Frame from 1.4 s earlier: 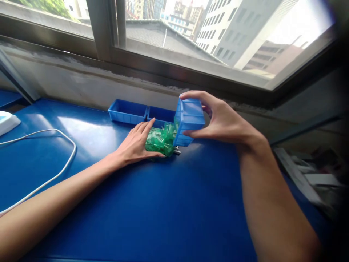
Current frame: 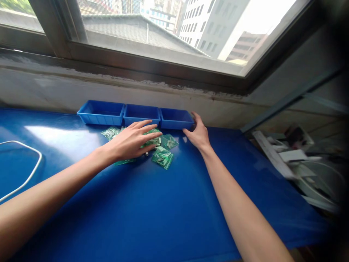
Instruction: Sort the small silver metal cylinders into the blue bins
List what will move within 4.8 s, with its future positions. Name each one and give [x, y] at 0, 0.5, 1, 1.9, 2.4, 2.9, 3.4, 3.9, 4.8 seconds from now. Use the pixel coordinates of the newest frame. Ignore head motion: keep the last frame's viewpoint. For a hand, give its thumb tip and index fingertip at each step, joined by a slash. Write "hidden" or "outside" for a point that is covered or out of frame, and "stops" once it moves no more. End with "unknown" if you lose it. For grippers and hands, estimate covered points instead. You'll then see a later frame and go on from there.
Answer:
small green plastic bag: [162, 157] [162, 157] [162, 157] [162, 157] [162, 155] [164, 141] [168, 127] [166, 116] [166, 116]
small green plastic bag: [170, 142] [170, 142] [170, 142] [170, 142] [170, 142] [170, 142] [170, 142] [171, 141] [169, 135]
left hand: [154, 145]/[161, 134] [133, 134]/[137, 125] [129, 136]/[122, 144] [133, 145]/[136, 142] [135, 149]/[139, 142] [138, 147]/[143, 142] [150, 143]/[154, 140] [151, 142]/[152, 141] [149, 142]/[151, 137]
right hand: [185, 129]/[190, 111] [157, 128]/[154, 129] [153, 135]/[155, 141] [160, 130]/[168, 143] [160, 168]/[172, 152] [165, 148]/[166, 134] [170, 128]/[173, 128] [173, 126]/[175, 127] [171, 134]/[175, 131]

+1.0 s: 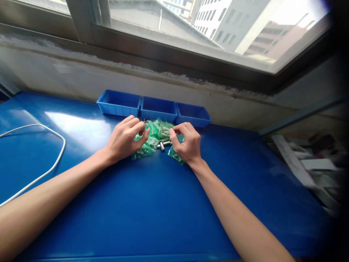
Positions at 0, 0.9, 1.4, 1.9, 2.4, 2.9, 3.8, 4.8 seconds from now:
small green plastic bag: [174, 154] [174, 154] [178, 151] [183, 138] [186, 124] [185, 112] stops
small green plastic bag: [183, 139] [183, 139] [183, 139] [183, 139] [183, 139] [186, 138] [185, 132] [178, 125]
left hand: [148, 130]/[141, 137] [151, 139]/[154, 136] [152, 143]/[157, 137] [156, 142]/[162, 137] [168, 139]/[171, 136] [168, 138]/[169, 137] [166, 138]/[168, 132] [175, 125]/[170, 129]
right hand: [172, 130]/[173, 137] [178, 126]/[186, 141] [176, 164]/[189, 150] [185, 145]/[185, 131] [191, 125]/[191, 125] [191, 123]/[192, 125] [190, 131]/[192, 128] [187, 132]/[183, 126]

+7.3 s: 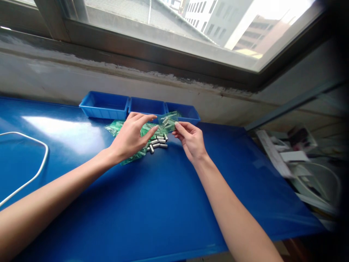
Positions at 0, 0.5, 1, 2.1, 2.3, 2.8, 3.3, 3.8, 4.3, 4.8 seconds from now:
small green plastic bag: [170, 122] [177, 113] [177, 113] [177, 113] [177, 113] [177, 113] hidden hidden hidden hidden
small green plastic bag: hidden [161, 130] [161, 130] [161, 130] [161, 130] [160, 130] [172, 121] [178, 113] stops
small green plastic bag: hidden hidden hidden hidden hidden hidden hidden [150, 135] [153, 133] [158, 130]
left hand: [157, 127]/[157, 119] [151, 134]/[156, 129] [161, 127]/[159, 125] [154, 132]/[157, 132] [154, 133]/[155, 132] [154, 134]/[154, 132] [154, 137]/[155, 131] [153, 140]/[154, 132] [147, 128]/[153, 124] [165, 125]/[154, 128]
right hand: [175, 124]/[176, 124] [184, 122]/[186, 118] [182, 124]/[181, 120] [181, 121]/[184, 115] [179, 124]/[186, 114] [166, 134]/[163, 129] [176, 123]/[176, 123] [185, 121]/[185, 117] [183, 123]/[180, 121] [166, 132]/[164, 134]

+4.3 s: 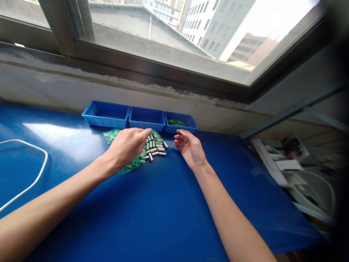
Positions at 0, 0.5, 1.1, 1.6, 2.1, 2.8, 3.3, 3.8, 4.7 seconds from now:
small green plastic bag: [152, 142] [157, 140] [170, 129] [178, 122] [178, 122] [178, 122] hidden hidden hidden
small green plastic bag: [156, 136] [156, 136] [156, 136] [156, 136] [159, 137] [160, 135] [176, 121] stops
small green plastic bag: hidden hidden hidden hidden hidden hidden hidden [119, 136] [152, 137]
left hand: [147, 137]/[152, 133] [164, 135]/[153, 137] [157, 132]/[156, 131] [158, 148]/[160, 142] [156, 146]/[155, 142] [160, 137]/[151, 135] [136, 130]/[138, 128] [111, 138]/[125, 132] [149, 136]/[151, 131]
right hand: [181, 132]/[178, 130] [164, 141]/[162, 143] [176, 131]/[178, 132] [170, 137]/[170, 131] [164, 138]/[164, 136] [165, 139]/[165, 138] [179, 127]/[183, 124] [173, 133]/[173, 131] [160, 138]/[160, 140]

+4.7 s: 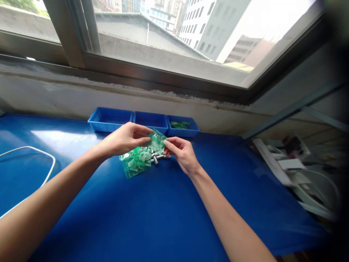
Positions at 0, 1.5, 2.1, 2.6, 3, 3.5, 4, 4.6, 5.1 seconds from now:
small green plastic bag: [156, 141] [178, 124] [178, 124] hidden hidden hidden hidden hidden hidden
small green plastic bag: hidden [134, 124] [158, 138] [180, 123] stops
small green plastic bag: hidden hidden hidden hidden hidden hidden hidden [161, 143] [173, 132]
left hand: [154, 141]/[155, 135] [135, 129]/[139, 124] [161, 137]/[155, 128] [144, 149]/[145, 133] [138, 146]/[144, 135] [136, 140]/[141, 135] [137, 142]/[137, 136] [165, 139]/[157, 137] [158, 138]/[157, 137]
right hand: [164, 142]/[164, 143] [165, 141]/[162, 139] [166, 143]/[164, 140] [181, 131]/[185, 129] [187, 134]/[192, 125] [190, 136]/[193, 122] [190, 135]/[190, 129] [173, 139]/[167, 142] [179, 133]/[181, 135]

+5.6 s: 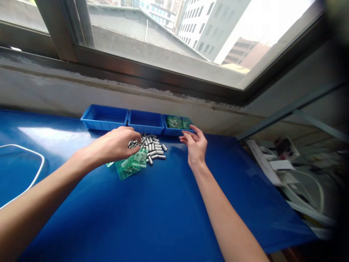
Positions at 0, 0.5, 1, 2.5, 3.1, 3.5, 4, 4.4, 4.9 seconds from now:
small green plastic bag: [130, 166] [130, 166] [134, 160] [191, 120] [187, 124] [187, 124] [187, 124] [187, 124] hidden
small green plastic bag: hidden hidden hidden [126, 159] [131, 151] [139, 146] [152, 140] [156, 142] [178, 122]
left hand: [140, 147]/[141, 145] [118, 163]/[128, 144] [119, 158]/[130, 146] [144, 146]/[140, 142] [129, 155]/[140, 146] [132, 139]/[140, 133] [157, 137]/[148, 134] [158, 138]/[148, 139] [150, 148]/[150, 144]
right hand: [184, 132]/[189, 126] [138, 172]/[135, 152] [140, 162]/[131, 156] [192, 123]/[197, 119] [194, 127]/[196, 119] [181, 133]/[176, 128] [159, 143]/[158, 145] [158, 144]/[158, 140] [184, 124]/[186, 121]

